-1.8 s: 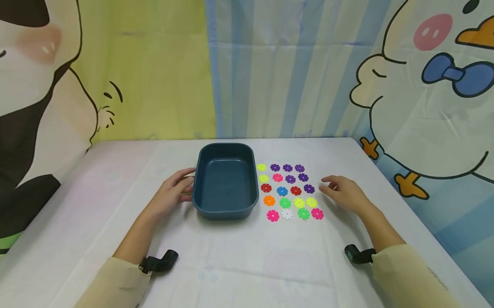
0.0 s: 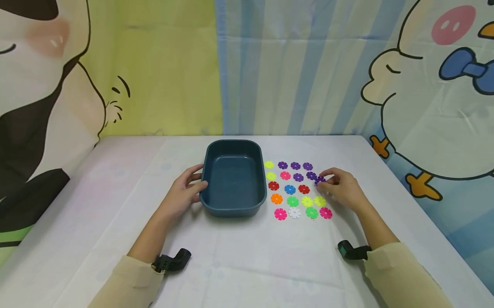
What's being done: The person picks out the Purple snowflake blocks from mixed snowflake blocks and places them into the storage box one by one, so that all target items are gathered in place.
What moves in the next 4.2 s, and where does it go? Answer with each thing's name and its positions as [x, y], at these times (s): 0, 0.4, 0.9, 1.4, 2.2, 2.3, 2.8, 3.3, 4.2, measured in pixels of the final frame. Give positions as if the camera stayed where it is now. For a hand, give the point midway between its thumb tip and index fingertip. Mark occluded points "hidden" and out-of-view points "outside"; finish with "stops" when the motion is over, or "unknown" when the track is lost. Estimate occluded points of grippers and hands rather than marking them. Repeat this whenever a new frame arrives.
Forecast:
purple snowflake block: [320, 181] [318, 176] [311, 170] [305, 164] [288, 156] [283, 155] [270, 153] [255, 148] [234, 143]
right hand: [319, 181] [317, 176] [310, 171] [304, 164] [286, 155] [282, 154] [269, 150] [253, 145] [232, 141]

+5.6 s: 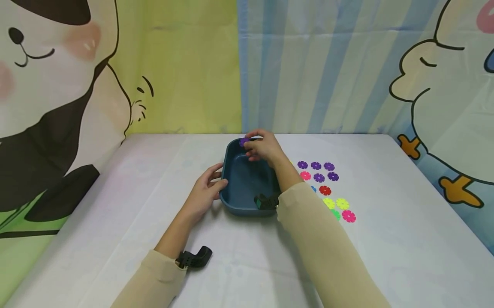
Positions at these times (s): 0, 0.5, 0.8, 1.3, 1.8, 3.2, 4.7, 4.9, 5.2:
purple snowflake block: [245, 142] [246, 156] [246, 161] stops
right hand: [242, 141] [244, 155] [243, 161] [243, 161] [244, 160] [247, 127] [306, 134] [313, 136] [324, 135]

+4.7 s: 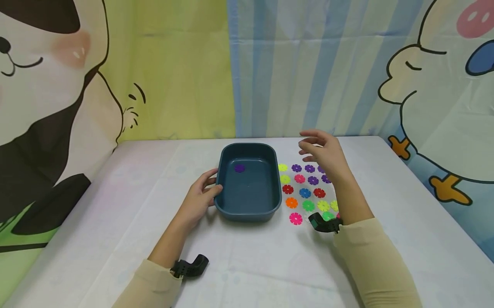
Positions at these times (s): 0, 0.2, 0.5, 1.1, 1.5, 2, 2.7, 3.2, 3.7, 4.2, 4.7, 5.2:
purple snowflake block: [326, 179] [326, 179] [326, 179] [326, 179] [326, 179] [326, 179] [326, 177] [326, 178] [326, 176] [328, 171] [327, 165] [333, 155]
right hand: [299, 137] [306, 139] [317, 138] [331, 143] [334, 154] [328, 169] [325, 178] [325, 178] [325, 177] [326, 171] [326, 164] [334, 152]

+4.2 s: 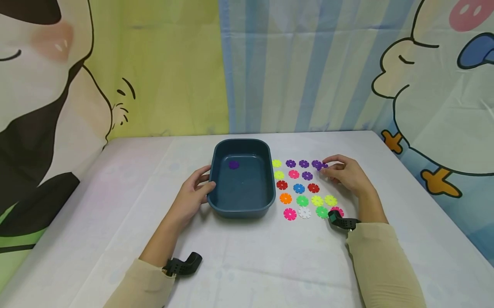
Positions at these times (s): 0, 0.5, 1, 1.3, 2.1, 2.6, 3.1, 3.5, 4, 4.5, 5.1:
purple snowflake block: [322, 167] [321, 161] [327, 151] [331, 146] [328, 139] [318, 129] [303, 126] [291, 122] [275, 122] [265, 123] [252, 132]
right hand: [320, 166] [320, 160] [328, 148] [332, 143] [328, 136] [319, 127] [303, 123] [291, 118] [276, 119] [264, 120] [251, 130]

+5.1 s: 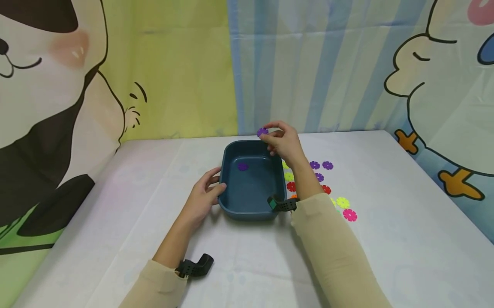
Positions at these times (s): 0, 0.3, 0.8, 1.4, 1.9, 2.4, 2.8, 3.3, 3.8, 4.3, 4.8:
purple snowflake block: [262, 133] [256, 144] [255, 156] [257, 162] stops
right hand: [261, 131] [253, 143] [253, 154] [257, 157] [257, 158] [253, 143] [257, 141] [264, 147] [284, 156] [294, 161] [307, 161]

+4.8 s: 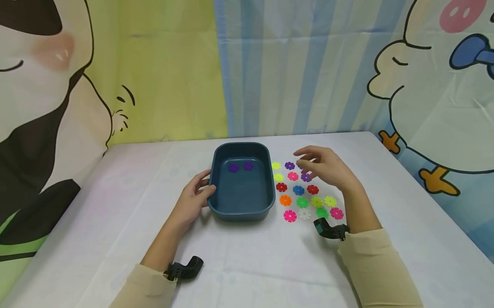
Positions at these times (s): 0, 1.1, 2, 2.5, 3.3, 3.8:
purple snowflake block: [306, 177] [306, 177] [306, 177] [306, 177] [305, 175] [307, 164]
right hand: [294, 161] [310, 164] [305, 175] [306, 177] [304, 175] [307, 163]

